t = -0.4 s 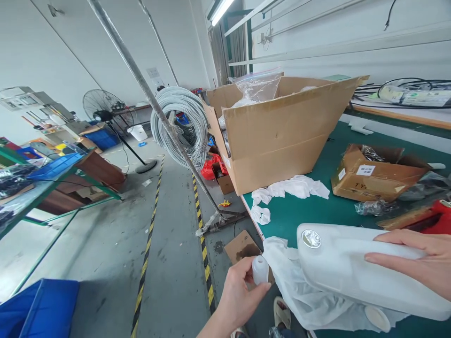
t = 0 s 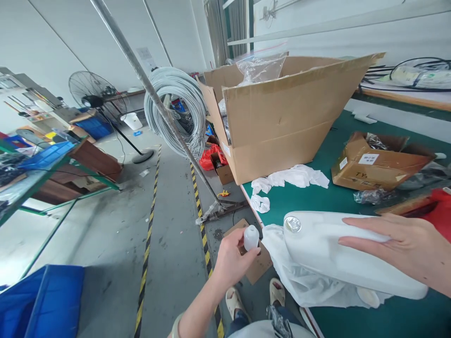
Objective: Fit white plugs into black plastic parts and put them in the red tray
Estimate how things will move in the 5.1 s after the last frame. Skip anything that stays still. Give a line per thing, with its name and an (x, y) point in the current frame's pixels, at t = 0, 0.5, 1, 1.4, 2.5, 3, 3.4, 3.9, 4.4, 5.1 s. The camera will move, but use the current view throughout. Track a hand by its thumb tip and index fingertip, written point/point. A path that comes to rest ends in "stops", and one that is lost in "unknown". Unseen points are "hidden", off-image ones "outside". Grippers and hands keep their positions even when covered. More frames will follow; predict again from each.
large white plastic jug: (349, 253) (334, 256) (310, 248) (301, 246) (291, 243) (289, 243) (285, 243) (281, 243) (280, 245) (279, 247)
small translucent plastic bottle: (250, 239) (253, 237) (246, 241) (243, 241) (238, 239) (237, 239) (235, 241) (233, 242) (232, 245) (231, 248)
left hand: (258, 247)/(257, 237) (256, 246)/(254, 228) (246, 249)/(247, 236) (243, 250)/(244, 237) (236, 248)/(239, 235) (233, 248)/(237, 235) (232, 249)/(236, 236) (230, 252)/(234, 238) (229, 254)/(234, 240) (227, 259)/(232, 244)
right hand: (369, 235)/(342, 238) (350, 236)/(326, 237) (301, 242)/(309, 233) (287, 238)/(299, 228) (274, 234)/(284, 230) (271, 233)/(281, 231) (260, 232)/(276, 234) (252, 234)/(272, 234) (246, 236)/(268, 235) (243, 240)/(267, 239)

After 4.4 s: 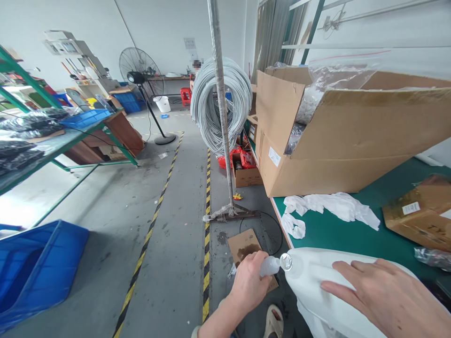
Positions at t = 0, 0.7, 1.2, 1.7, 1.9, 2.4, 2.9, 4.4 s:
large white plastic jug: (340, 291) (338, 294) (336, 293) (334, 293) (333, 293) (330, 293) stops
small translucent plastic bottle: (268, 267) (265, 270) (264, 271) (262, 272) stops
left hand: (264, 277)/(270, 261) (260, 282)/(266, 265) (258, 282)/(265, 266) (257, 282)/(263, 266) (256, 283)/(263, 267) (255, 284)/(263, 267) (255, 284)/(262, 269) (261, 284)/(264, 271)
right hand: (329, 279)/(341, 280) (322, 283)/(341, 285) (318, 280)/(336, 287) (317, 280)/(330, 283) (312, 276)/(328, 284) (311, 277)/(323, 284) (311, 278)/(319, 283) (313, 287)/(319, 285)

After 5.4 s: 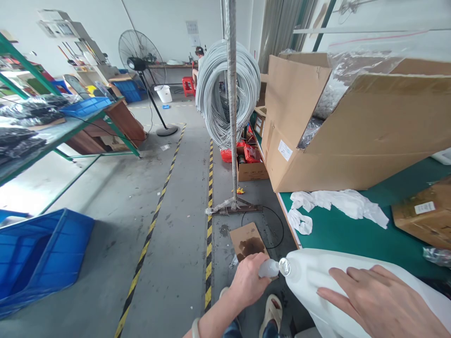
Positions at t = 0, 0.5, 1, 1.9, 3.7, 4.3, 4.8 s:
large white plastic jug: (347, 292) (347, 292) (349, 295) (351, 301) hidden (404, 312) (378, 298)
small translucent plastic bottle: (268, 269) (269, 269) (269, 270) (269, 273) (297, 256) (289, 258) (282, 257)
left hand: (268, 278)/(272, 266) (268, 278)/(272, 265) (269, 279)/(271, 267) (270, 282)/(272, 268) (301, 267)/(301, 251) (292, 267)/(294, 254) (281, 267)/(286, 255)

